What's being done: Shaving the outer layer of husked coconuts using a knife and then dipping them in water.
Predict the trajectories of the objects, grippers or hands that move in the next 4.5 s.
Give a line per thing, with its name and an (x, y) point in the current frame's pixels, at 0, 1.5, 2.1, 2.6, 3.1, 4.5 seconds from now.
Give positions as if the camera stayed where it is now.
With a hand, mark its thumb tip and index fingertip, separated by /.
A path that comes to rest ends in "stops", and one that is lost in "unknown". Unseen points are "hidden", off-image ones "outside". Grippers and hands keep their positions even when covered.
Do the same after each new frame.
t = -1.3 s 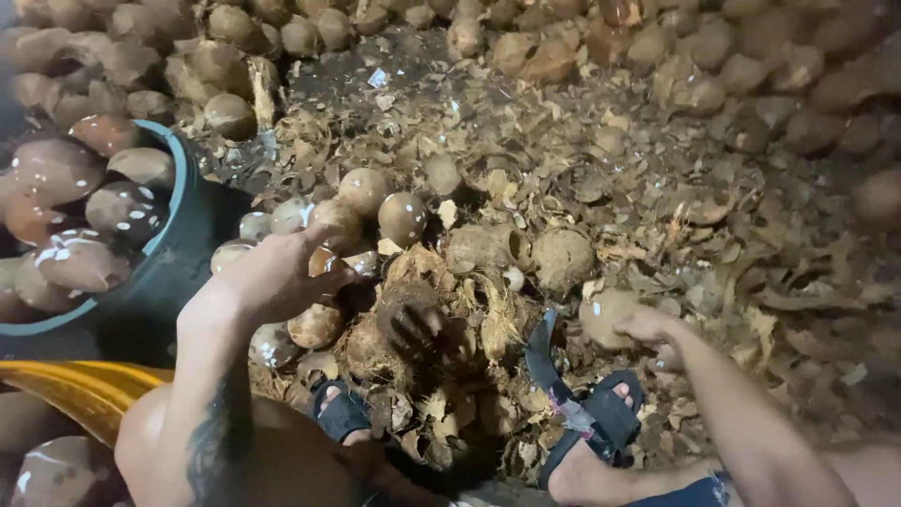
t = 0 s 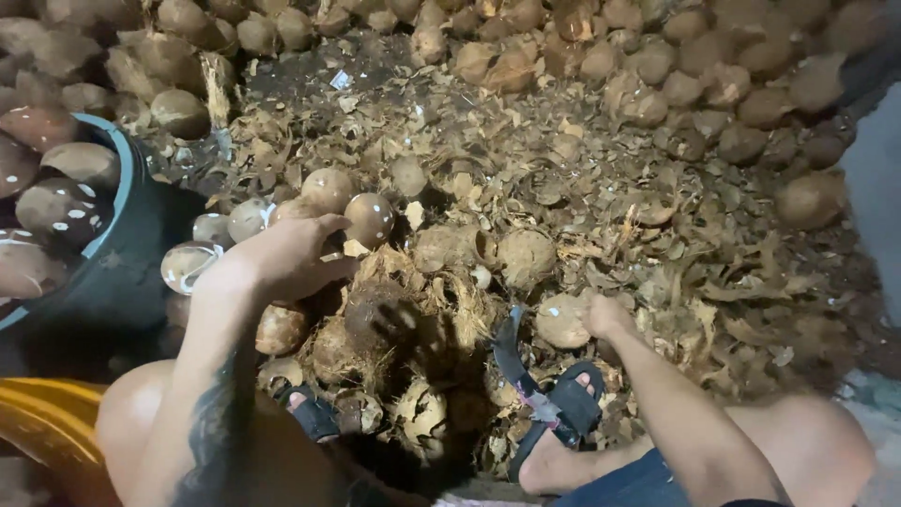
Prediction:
tan fibrous husked coconut: (565, 321) (465, 309) (469, 300) (459, 302) (455, 294) (453, 349)
left hand: (357, 267)/(349, 225) (481, 362)/(467, 252) (482, 346)/(452, 252) (480, 343)/(467, 270) (484, 343)/(439, 254) (478, 375)/(427, 317)
right hand: (577, 324)/(583, 318) (494, 295)/(491, 265) (483, 267)/(489, 232) (493, 245)/(493, 265) (459, 278)/(474, 242) (523, 307)/(517, 274)

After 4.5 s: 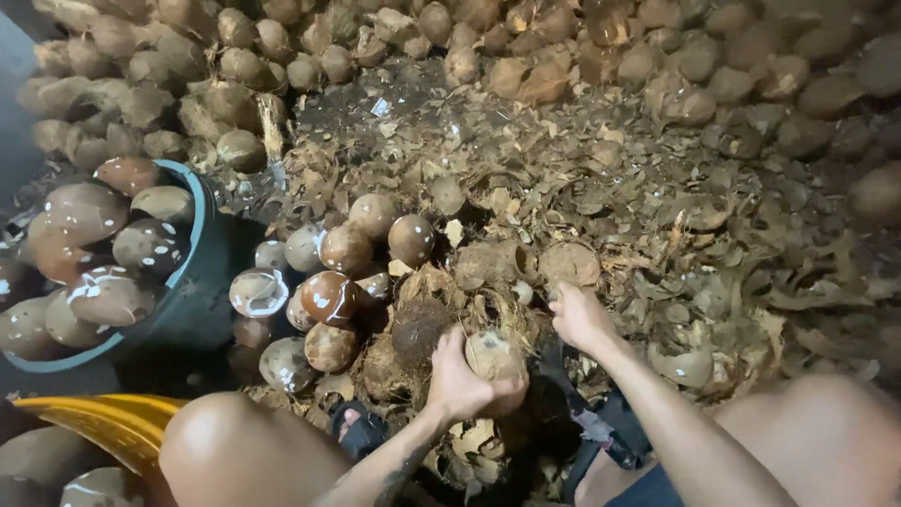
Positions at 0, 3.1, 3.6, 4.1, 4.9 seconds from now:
tan fibrous husked coconut: (494, 361) hidden (474, 414) stops
curved knife with wrapped handle: (574, 397) (574, 397) (574, 397) (574, 397) (567, 379)
right hand: (564, 317)/(557, 284) (830, 473)/(826, 472) (898, 466)/outside outside (576, 419)/(579, 374)

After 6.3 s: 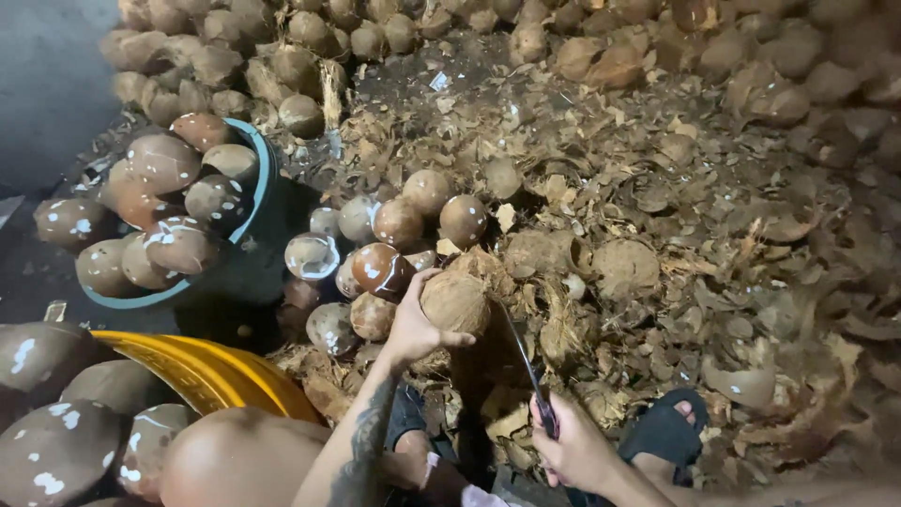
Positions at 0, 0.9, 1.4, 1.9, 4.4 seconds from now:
tan fibrous husked coconut: (455, 306) (457, 322) (458, 325) (462, 323) (454, 322)
curved knife with wrapped handle: (532, 377) (612, 406) (582, 433) hidden (517, 376)
left hand: (473, 339)/(442, 272) (443, 297)/(436, 286) (448, 297)/(435, 286) (449, 297)/(437, 289) (425, 284)/(431, 306)
right hand: (532, 428)/(539, 431) (568, 456)/(550, 477) (523, 425)/(531, 467) unknown

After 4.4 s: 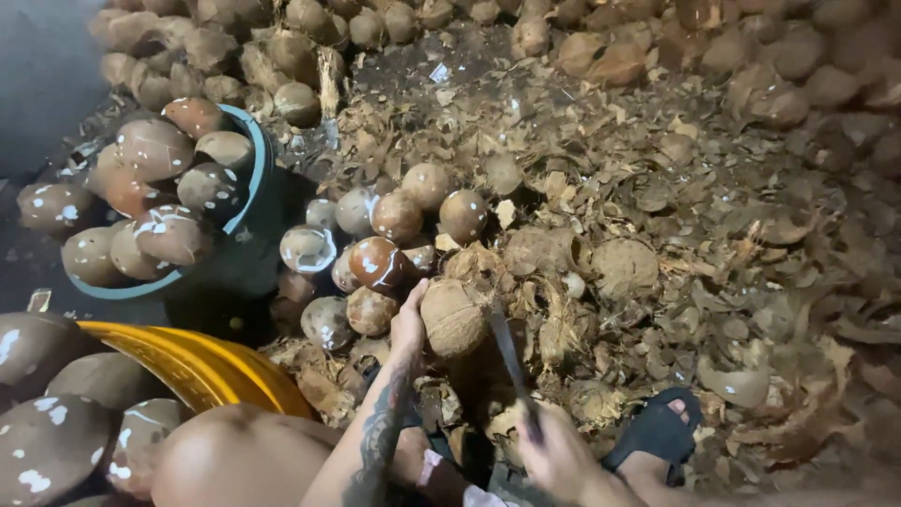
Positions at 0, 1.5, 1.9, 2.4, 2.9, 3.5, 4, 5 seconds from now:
curved knife with wrapped handle: (515, 373) (555, 474) (549, 413) (541, 381) (743, 467) (636, 468) (596, 479) (538, 369)
left hand: (426, 280)/(430, 302) (417, 284)/(429, 295) (420, 284)/(433, 297) (423, 282)/(443, 285) (426, 294)/(429, 284) (432, 301)/(430, 287) (433, 301)/(427, 288) (443, 306)/(437, 288)
right hand: (531, 428)/(534, 443) (529, 446)/(534, 454) (528, 466)/(523, 475) (524, 418)/(534, 420) (575, 389)/(565, 417) (521, 447)/(526, 465) (520, 440)/(527, 461) (524, 409)/(526, 401)

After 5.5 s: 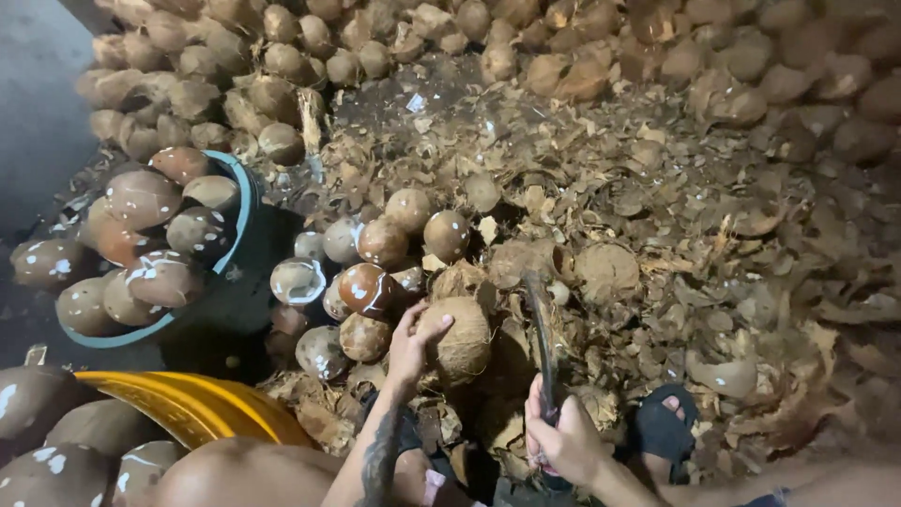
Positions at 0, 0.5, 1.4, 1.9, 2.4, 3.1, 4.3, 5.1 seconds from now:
tan fibrous husked coconut: (455, 339) (440, 339) (427, 332) (441, 332) (447, 321) (450, 322) (448, 327) (448, 331)
curved knife with wrapped handle: (546, 366) (520, 364) (531, 370) (482, 376) (677, 428) (573, 465) (587, 470) (497, 366)
left hand: (446, 320)/(434, 304) (423, 311)/(425, 304) (404, 303)/(422, 300) (420, 301)/(425, 304) (420, 295)/(419, 311) (426, 297)/(422, 306) (427, 306)/(422, 311) (422, 311)/(419, 311)
right hand: (528, 419)/(534, 415) (510, 421)/(516, 432) (526, 418)/(530, 419) (521, 422)/(525, 433) (515, 444)/(545, 435) (549, 429)/(551, 444) (519, 430)/(524, 440) (522, 429)/(529, 439)

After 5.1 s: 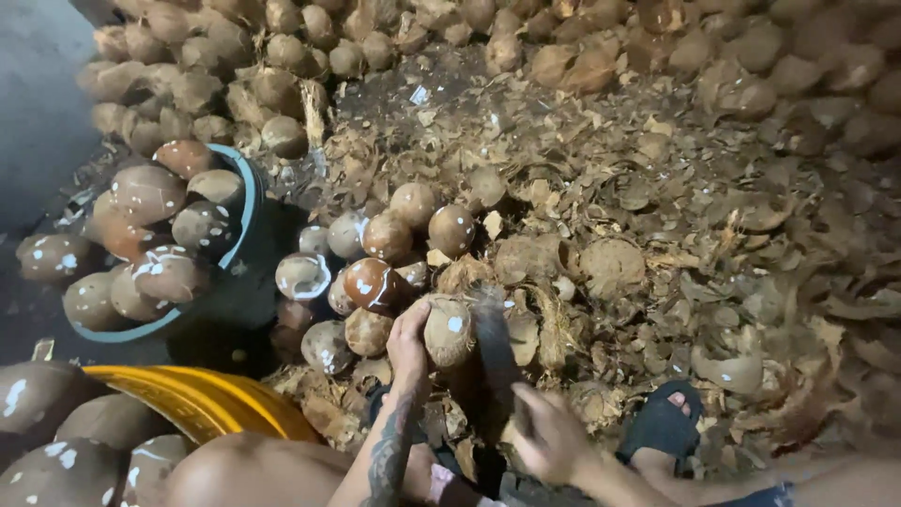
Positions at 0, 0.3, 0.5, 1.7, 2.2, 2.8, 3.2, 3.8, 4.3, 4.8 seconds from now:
curved knife with wrapped handle: (500, 366) (510, 366) (766, 448) (542, 363) (512, 378) (523, 382) (587, 340) (496, 346) (527, 391) (583, 474)
right hand: (525, 430)/(532, 439) (509, 428)/(522, 437) (551, 472)/(566, 481) (547, 411)/(546, 421) (527, 437)/(533, 440) (529, 421)/(532, 440) (542, 438)/(553, 433) (513, 430)/(530, 438) (533, 436)/(521, 439) (512, 434)/(532, 449)

